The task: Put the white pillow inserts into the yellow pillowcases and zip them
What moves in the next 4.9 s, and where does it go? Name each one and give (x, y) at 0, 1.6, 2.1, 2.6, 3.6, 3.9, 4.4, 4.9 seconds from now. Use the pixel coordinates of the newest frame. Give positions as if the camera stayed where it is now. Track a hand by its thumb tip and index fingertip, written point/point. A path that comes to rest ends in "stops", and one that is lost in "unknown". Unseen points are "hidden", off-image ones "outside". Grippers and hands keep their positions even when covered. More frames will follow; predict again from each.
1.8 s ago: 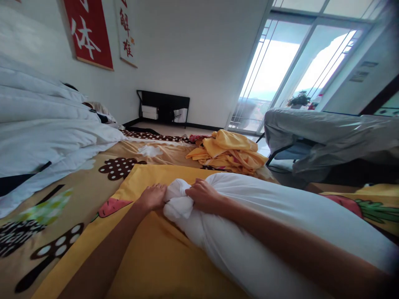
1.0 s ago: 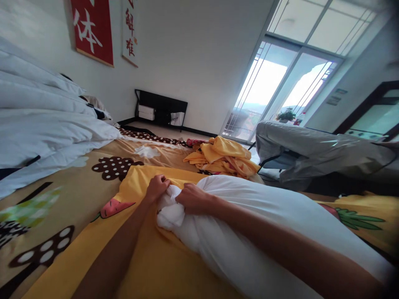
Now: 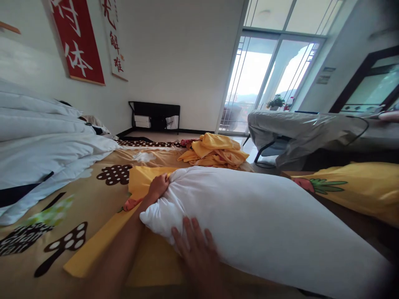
white pillow insert: (259, 220) (269, 207) (274, 207) (260, 206) (275, 232) (272, 226) (306, 217) (271, 202)
yellow pillowcase with carrot print: (150, 249) (165, 256) (148, 223) (145, 211) (146, 236) (145, 186) (149, 217) (139, 185)
left hand: (170, 178)/(168, 181) (175, 222)/(171, 224) (176, 224)/(173, 229) (174, 218)/(170, 223) (178, 174)/(176, 172) (180, 180)/(177, 179) (190, 136)/(186, 140) (186, 165)/(185, 167)
right hand: (185, 246)/(176, 228) (181, 210)/(183, 211) (196, 211)/(183, 203) (183, 175)/(183, 167) (193, 184)/(187, 175) (229, 180)/(220, 166) (218, 167)/(214, 159) (224, 172)/(216, 148)

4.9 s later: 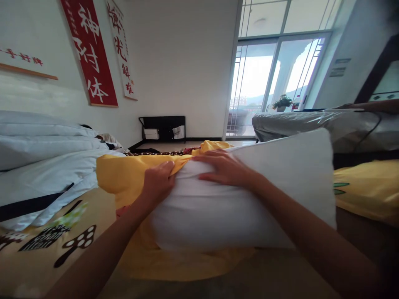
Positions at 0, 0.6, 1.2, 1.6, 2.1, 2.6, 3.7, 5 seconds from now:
white pillow insert: (240, 203) (258, 177) (231, 202) (226, 189) (227, 193) (229, 207) (233, 212) (211, 214)
yellow pillowcase with carrot print: (130, 189) (126, 185) (132, 183) (135, 194) (145, 203) (140, 217) (141, 222) (138, 230)
left hand: (170, 172)/(171, 174) (191, 154)/(189, 157) (142, 225)/(148, 215) (157, 233)/(152, 239) (181, 231)/(178, 226) (189, 236)/(191, 235) (212, 249)/(215, 246) outside
right hand: (199, 177)/(195, 157) (197, 157)/(204, 158) (196, 167)/(201, 151) (186, 217)/(185, 187) (190, 212)/(184, 207) (175, 211)/(174, 218) (196, 240)/(195, 236) (187, 261)/(188, 264)

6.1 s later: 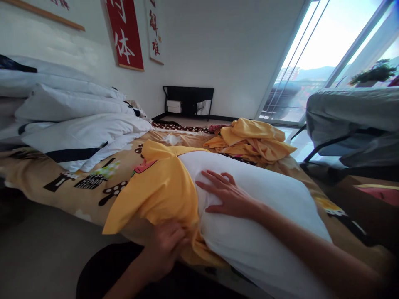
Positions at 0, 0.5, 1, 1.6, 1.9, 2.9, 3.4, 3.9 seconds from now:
white pillow insert: (252, 199) (259, 208) (276, 208) (252, 199) (251, 199) (251, 199) (250, 190) (228, 179)
yellow pillowcase with carrot print: (163, 191) (166, 189) (173, 195) (177, 204) (179, 204) (169, 212) (173, 210) (159, 191)
left hand: (179, 236)/(180, 242) (144, 192)/(140, 198) (134, 177)/(133, 179) (144, 197)/(144, 196) unknown
right hand: (207, 209)/(196, 184) (193, 221)/(196, 220) (216, 217)/(211, 223) (214, 219)/(212, 224) (227, 212)/(229, 222) (233, 242)/(246, 251) (229, 217)/(223, 205) (176, 200)/(167, 193)

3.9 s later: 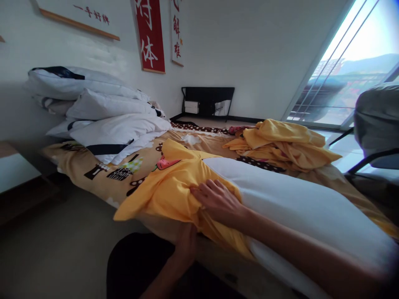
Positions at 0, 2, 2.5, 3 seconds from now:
white pillow insert: (284, 206) (284, 206) (284, 206) (279, 197)
yellow pillowcase with carrot print: (182, 189) (185, 198) (186, 199) (196, 174)
right hand: (200, 200)/(191, 192) (152, 174)/(152, 175) (149, 165)/(154, 166) (194, 195)/(196, 201)

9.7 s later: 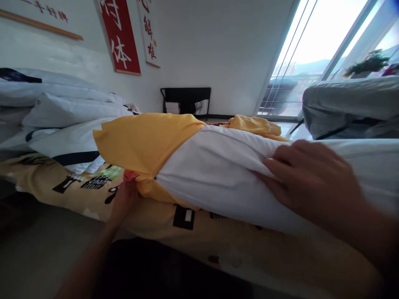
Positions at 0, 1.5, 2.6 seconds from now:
white pillow insert: (240, 179) (256, 188) (216, 190)
yellow pillowcase with carrot print: hidden (154, 142) (144, 159)
right hand: (253, 173)/(265, 175) (223, 155)/(219, 137) (134, 120)/(146, 136)

